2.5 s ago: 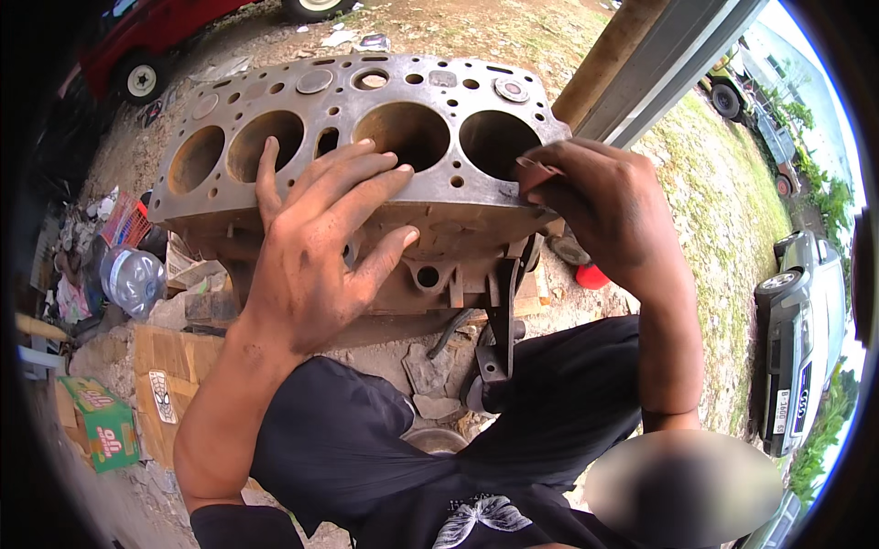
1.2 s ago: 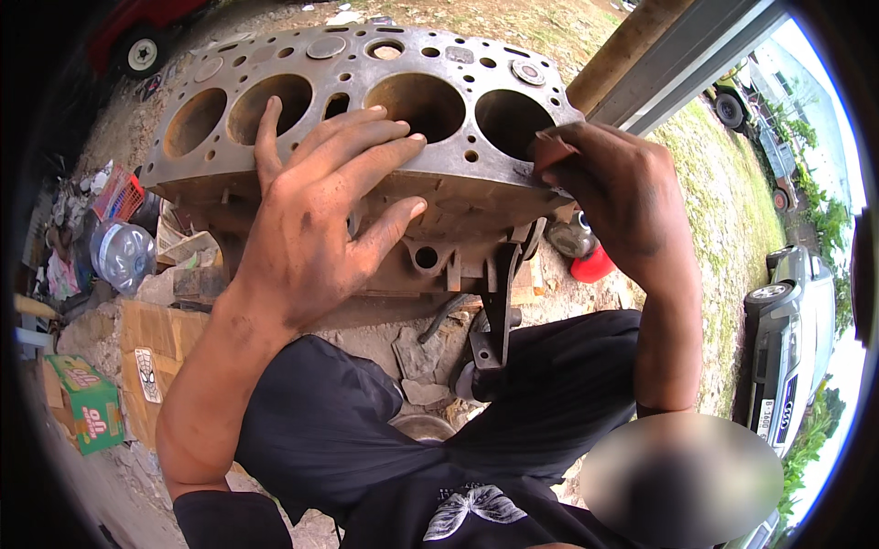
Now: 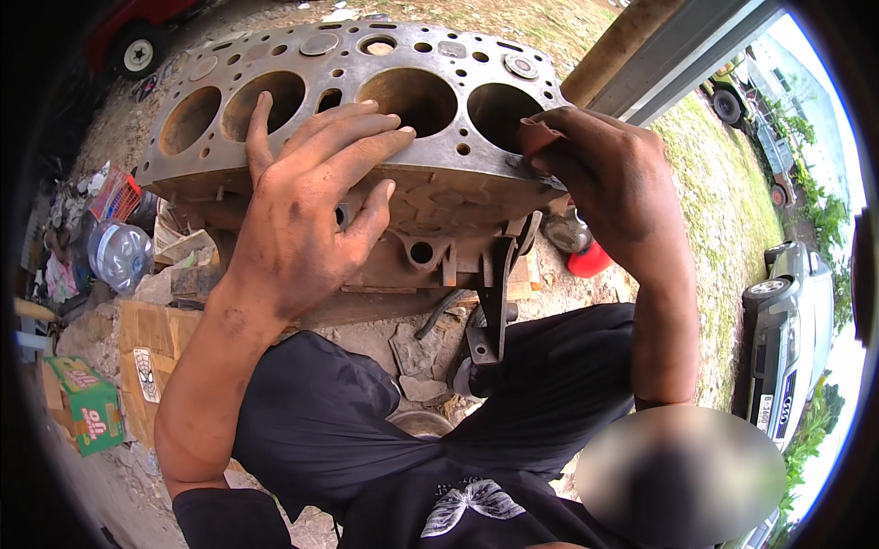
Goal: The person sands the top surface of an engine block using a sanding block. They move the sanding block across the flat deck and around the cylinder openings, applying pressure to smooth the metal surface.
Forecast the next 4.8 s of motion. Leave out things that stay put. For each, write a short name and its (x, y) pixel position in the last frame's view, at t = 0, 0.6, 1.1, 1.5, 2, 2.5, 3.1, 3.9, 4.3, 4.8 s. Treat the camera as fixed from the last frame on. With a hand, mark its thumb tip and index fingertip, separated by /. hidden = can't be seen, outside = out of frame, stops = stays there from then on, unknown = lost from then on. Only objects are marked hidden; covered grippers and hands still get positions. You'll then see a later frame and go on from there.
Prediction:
reddish-brown sandpaper sheet: (537, 137) (553, 152) (556, 160) (562, 164) (543, 162) (558, 150) (544, 145) (552, 142) (541, 138) (599, 101)
left hand: (371, 186)/(401, 137) (377, 187)/(404, 135) (372, 188)/(395, 136) (375, 195)/(398, 142) (369, 193)/(391, 141) (370, 195)/(397, 141) (368, 195)/(395, 140) (372, 200)/(394, 142) (371, 200)/(394, 139) (359, 202)/(383, 146)
right hand: (548, 153)/(536, 132) (555, 159)/(549, 144) (558, 170)/(548, 147) (561, 173)/(550, 151) (548, 170)/(537, 143) (556, 163)/(545, 133) (555, 159)/(543, 134) (554, 147)/(549, 136) (550, 143)/(548, 136) (598, 122)/(614, 78)

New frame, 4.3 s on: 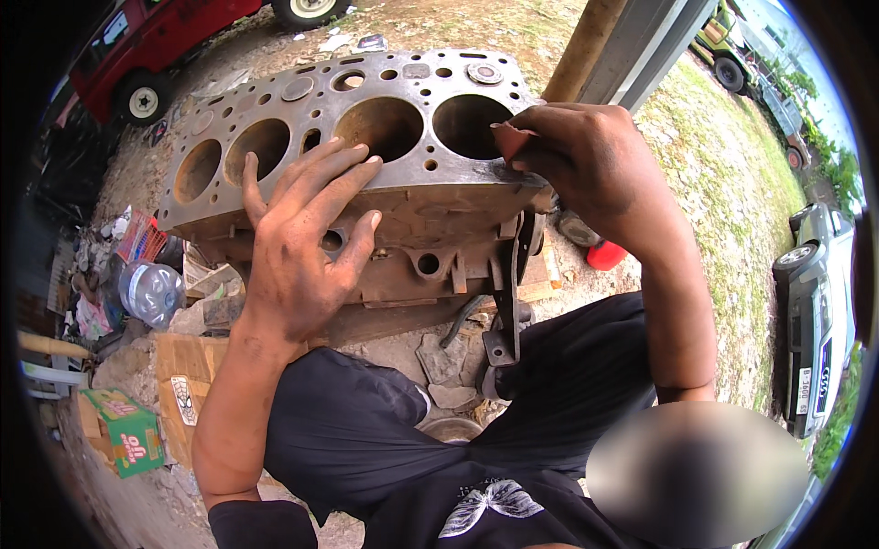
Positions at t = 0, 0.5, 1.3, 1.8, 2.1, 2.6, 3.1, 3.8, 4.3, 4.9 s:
reddish-brown sandpaper sheet: (510, 140) (569, 91) (445, 91) (461, 55) (474, 56) (495, 73) (504, 62) (504, 85) (511, 71) (466, 50)
left hand: (364, 222)/(375, 165) (354, 225)/(367, 173) (405, 114)/(390, 68) (401, 120)/(377, 58) (460, 90)/(440, 52) (478, 102)/(458, 81) (465, 123)/(448, 88) (359, 168)/(343, 94) (355, 162)/(340, 99) (312, 117)/(290, 85)
right hand: (518, 144)/(517, 137) (570, 113)/(581, 65) (467, 100)/(446, 78) (474, 46)/(460, 30) (517, 35)/(486, 23) (499, 71)/(489, 39) (528, 41)/(502, 34) (458, 133)/(501, 74) (452, 123)/(505, 63) (401, 126)/(452, 46)

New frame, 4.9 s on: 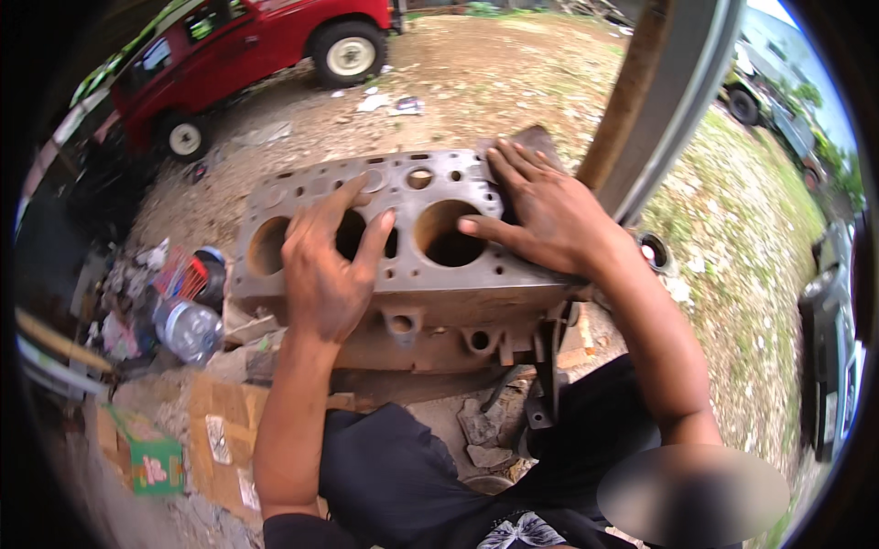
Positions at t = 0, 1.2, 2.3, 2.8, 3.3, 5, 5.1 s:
reddish-brown sandpaper sheet: (519, 155) (447, 169) (337, 202) (330, 172) (294, 239) (287, 203) (287, 199)
left hand: (389, 219)/(365, 181) (270, 238)/(265, 220) (246, 242)/(244, 223) (246, 229)/(248, 206) (220, 251)/(223, 228) (233, 260)/(249, 245) (231, 260)/(247, 245)
right hand: (465, 229)/(504, 146) (405, 267)/(441, 163) (334, 310)/(335, 191) (293, 268)/(317, 168) (279, 352)/(287, 226) (264, 272)/(283, 184) (268, 274)/(283, 183)

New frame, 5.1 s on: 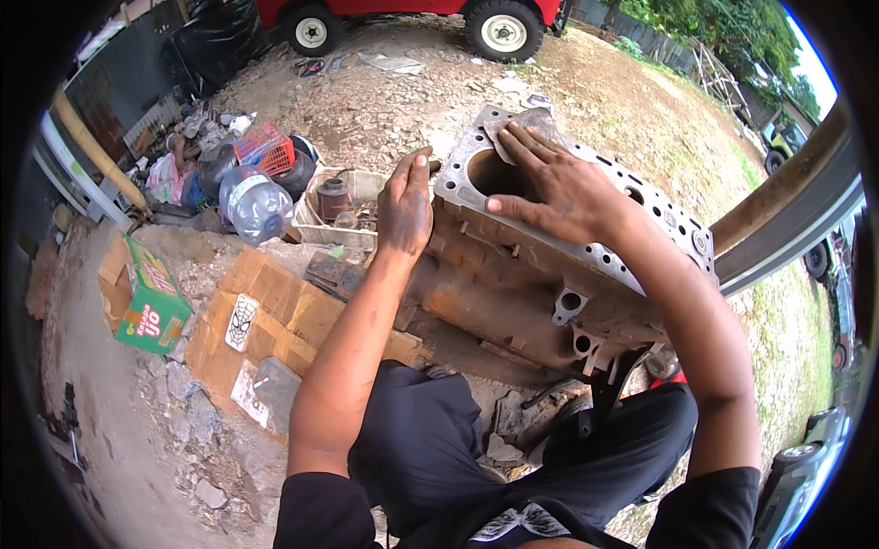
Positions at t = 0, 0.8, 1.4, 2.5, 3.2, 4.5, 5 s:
reddish-brown sandpaper sheet: (523, 136) (531, 121) (522, 117) (526, 82) (522, 79) (524, 96) (516, 102)
left hand: (418, 153)/(430, 148) (432, 140)/(440, 136) (432, 141)/(435, 137) (505, 103)/(497, 88) (514, 98)/(502, 90) (508, 112)/(503, 94) (502, 115)/(500, 95)
right hand: (480, 189)/(510, 118) (492, 174)/(519, 108) (497, 161)/(510, 106) (532, 112)/(535, 76) (537, 107)/(561, 50) (531, 110)/(539, 102) (525, 115)/(528, 106)

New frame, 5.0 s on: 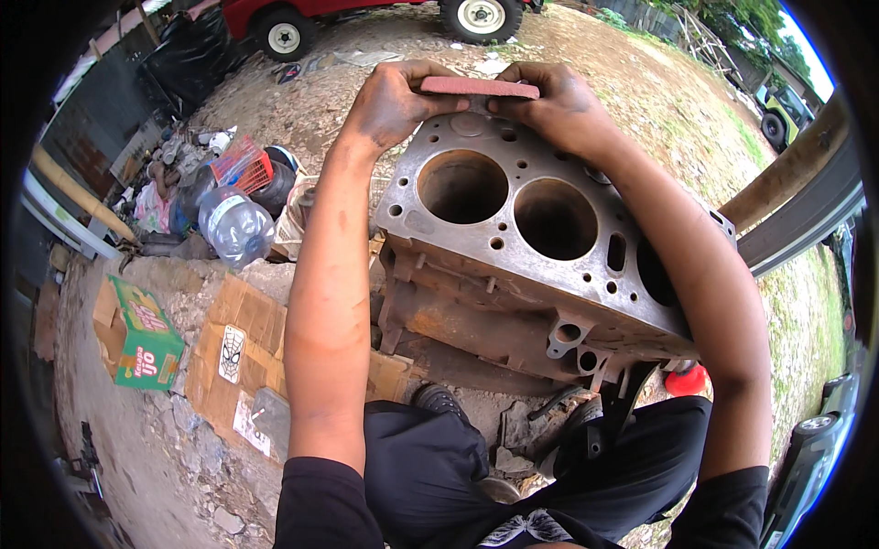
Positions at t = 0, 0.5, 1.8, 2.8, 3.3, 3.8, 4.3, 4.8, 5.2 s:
reddish-brown sandpaper sheet: (479, 92) (483, 89) (459, 85) (455, 92) (456, 91) (463, 90) (465, 91) (466, 92) (451, 90)
right hand: (492, 106)/(496, 95) (492, 106)/(495, 100) (496, 97)/(491, 86) (501, 109)/(483, 99) (497, 105)/(483, 103) (507, 111)/(491, 106) (512, 110)/(498, 108) (517, 112)/(498, 116) (496, 110)/(485, 104)

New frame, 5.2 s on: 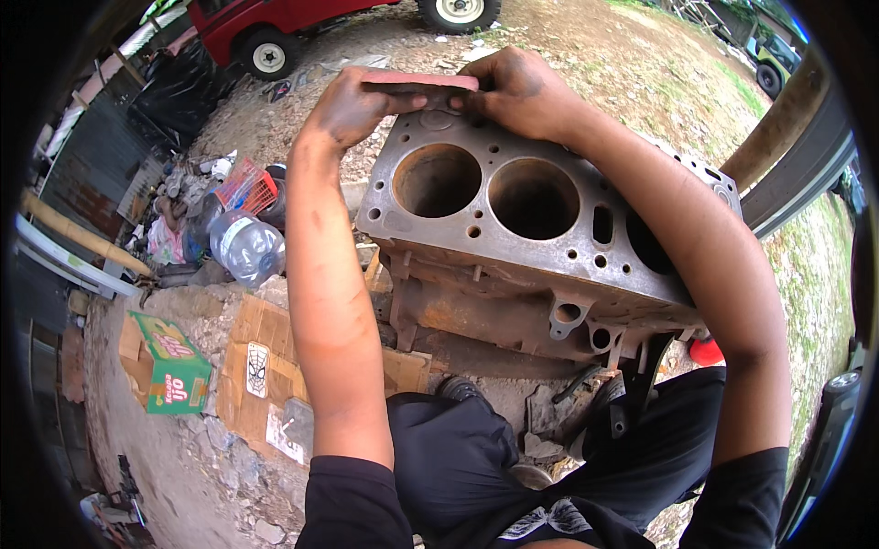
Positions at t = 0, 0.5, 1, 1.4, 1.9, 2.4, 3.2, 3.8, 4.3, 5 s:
left hand: (423, 107)/(426, 86) (427, 97)/(430, 82) (411, 98)/(421, 89) (399, 95)/(412, 83) (424, 108)/(420, 92) (421, 110)/(422, 91) (425, 109)/(422, 96) (416, 108)/(420, 89) (424, 111)/(427, 87) (429, 106)/(432, 84)
right hand: (468, 98)/(457, 95) (465, 85)/(459, 69) (469, 88)/(456, 75) (465, 90)/(449, 79) (482, 86)/(457, 82) (473, 84)/(459, 87) (462, 86)/(460, 93) (458, 86)/(454, 93) (460, 84)/(460, 94) (473, 86)/(468, 99)

